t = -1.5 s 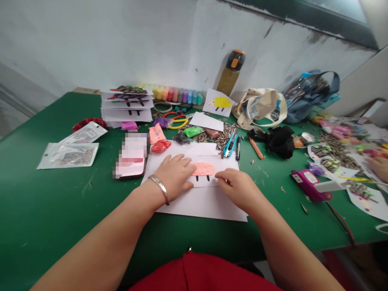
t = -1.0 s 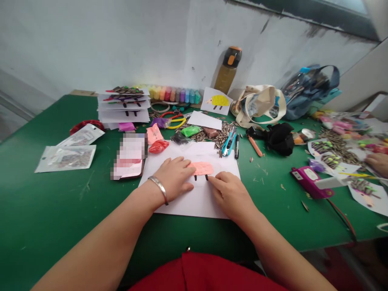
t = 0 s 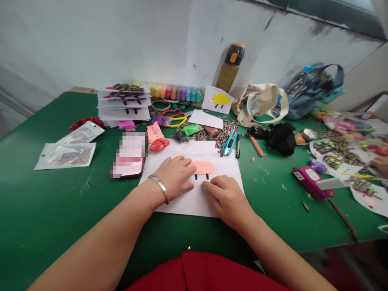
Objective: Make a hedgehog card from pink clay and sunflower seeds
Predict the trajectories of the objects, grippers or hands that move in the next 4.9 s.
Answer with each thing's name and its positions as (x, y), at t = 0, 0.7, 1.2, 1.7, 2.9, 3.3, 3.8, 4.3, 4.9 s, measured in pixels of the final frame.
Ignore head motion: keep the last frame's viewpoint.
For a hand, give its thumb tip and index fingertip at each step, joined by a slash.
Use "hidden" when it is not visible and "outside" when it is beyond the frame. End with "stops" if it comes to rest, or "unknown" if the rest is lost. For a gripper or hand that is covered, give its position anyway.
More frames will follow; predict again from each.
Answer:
left hand: (193, 184)/(191, 177) (193, 184)/(192, 177) (194, 184)/(192, 177) (193, 185)/(193, 176) (197, 172)/(192, 172) (197, 172)/(192, 172) (195, 171)/(192, 173) (195, 170)/(191, 173) (195, 180)/(192, 175)
right hand: (212, 190)/(203, 186) (207, 185)/(196, 176) (208, 186)/(196, 180) (208, 187)/(197, 180) (213, 184)/(200, 175) (220, 182)/(208, 177) (219, 182)/(206, 177) (221, 180)/(209, 170) (216, 179)/(203, 172)

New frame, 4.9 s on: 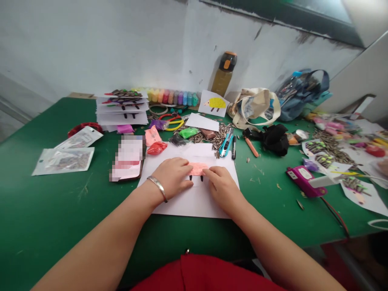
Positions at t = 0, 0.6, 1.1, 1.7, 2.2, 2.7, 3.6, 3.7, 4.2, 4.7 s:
white card with pink clay hedgehog: (196, 172) (192, 168) (193, 166) (188, 165) stops
dark sunflower seed: hidden hidden hidden (214, 148) (193, 152) (183, 158) (183, 162) (181, 164) stops
left hand: (193, 181)/(189, 177) (188, 178)/(186, 172) (184, 166)/(184, 165) (179, 158)/(181, 158) (176, 157)/(176, 165) (183, 161)/(186, 168) (175, 158)/(177, 162) (176, 161)/(176, 167) (177, 164)/(173, 170) (179, 164)/(174, 169)
right hand: (213, 180)/(201, 174) (214, 168)/(207, 167) (220, 153)/(214, 154) (220, 152)/(215, 153) (197, 156)/(191, 155) (188, 157)/(184, 161) (185, 161)/(187, 166) (184, 163)/(187, 167) (184, 164)/(186, 166) (184, 164)/(183, 166)

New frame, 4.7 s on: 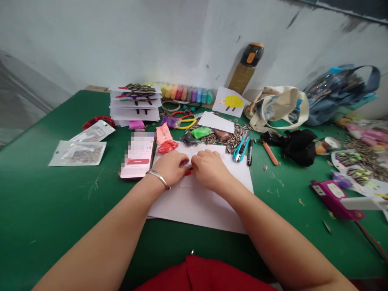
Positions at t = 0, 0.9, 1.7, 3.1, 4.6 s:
right hand: (195, 167)/(194, 168) (199, 166)/(199, 173) (212, 144)/(203, 144) (196, 163)/(196, 169) (200, 165)/(202, 172)

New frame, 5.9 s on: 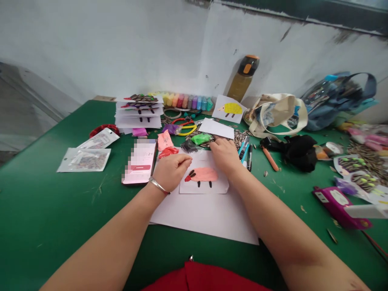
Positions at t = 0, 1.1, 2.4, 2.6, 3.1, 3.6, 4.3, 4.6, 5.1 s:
dark sunflower seed: hidden (199, 169) (192, 176) (192, 176) hidden hidden hidden (196, 177) (196, 177)
left hand: (189, 161)/(192, 164) (199, 173)/(196, 180) (190, 174)/(187, 177) (190, 174)/(187, 177) (192, 175)/(187, 177) stops
right hand: (215, 148)/(213, 150) (203, 171)/(197, 172) (199, 177)/(195, 180) (199, 177)/(194, 179) (199, 176)/(196, 180) (199, 175)/(195, 180) (202, 173)/(203, 180) (200, 175)/(201, 182) (199, 176)/(200, 182)

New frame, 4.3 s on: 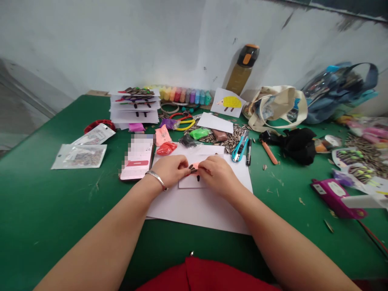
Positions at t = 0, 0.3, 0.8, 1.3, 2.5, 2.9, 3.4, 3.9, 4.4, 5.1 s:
bag of green clay: (199, 133) (199, 133) (199, 133) (199, 133) (191, 133) (176, 135) (180, 136) stops
bag of black clay: (187, 141) (187, 141) (187, 141) (187, 141) (186, 141) (180, 145) hidden hidden hidden hidden
dark sunflower seed: hidden hidden hidden hidden hidden hidden hidden hidden (201, 150) (196, 162)
small bunch of sunflower seeds: hidden hidden hidden hidden hidden hidden hidden (191, 144) (191, 151) (189, 154)
left hand: (192, 169)/(185, 172) (191, 169)/(186, 171) (192, 170)/(187, 170) (188, 169)/(186, 171) (190, 161)/(192, 169) (191, 161)/(194, 167) (188, 156)/(192, 152) (199, 146)/(202, 144) (194, 155)/(193, 151) (191, 156)/(192, 158)
right hand: (200, 168)/(202, 175) (198, 169)/(200, 177) (197, 171)/(199, 176) (199, 168)/(194, 170) (203, 134)/(199, 133) (180, 137)/(184, 136) (208, 137)/(204, 139) (197, 141)/(189, 140) (208, 154)/(201, 148) (200, 161)/(196, 164)

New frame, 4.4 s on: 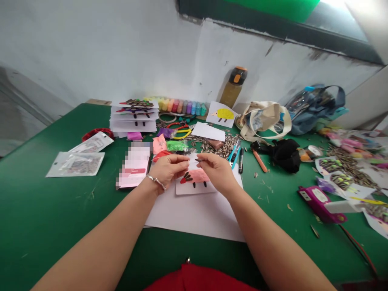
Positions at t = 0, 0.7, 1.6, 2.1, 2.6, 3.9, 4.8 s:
dark sunflower seed: (197, 159) (192, 170) (191, 171) (190, 171) (189, 172) hidden hidden
small bunch of sunflower seeds: (187, 160) (185, 162) (186, 165) (186, 165) (186, 165) (188, 164) (187, 170)
left hand: (190, 164)/(189, 159) (188, 164)/(188, 167) (187, 166)/(188, 170) (186, 167)/(187, 171) (186, 168)/(187, 172) (195, 166)/(196, 171) (189, 172)/(187, 179)
right hand: (203, 163)/(196, 157) (196, 170)/(191, 172) (196, 168)/(192, 173) (194, 170)/(195, 177) (194, 169)/(192, 178) (195, 170)/(187, 170) (199, 170)/(194, 174)

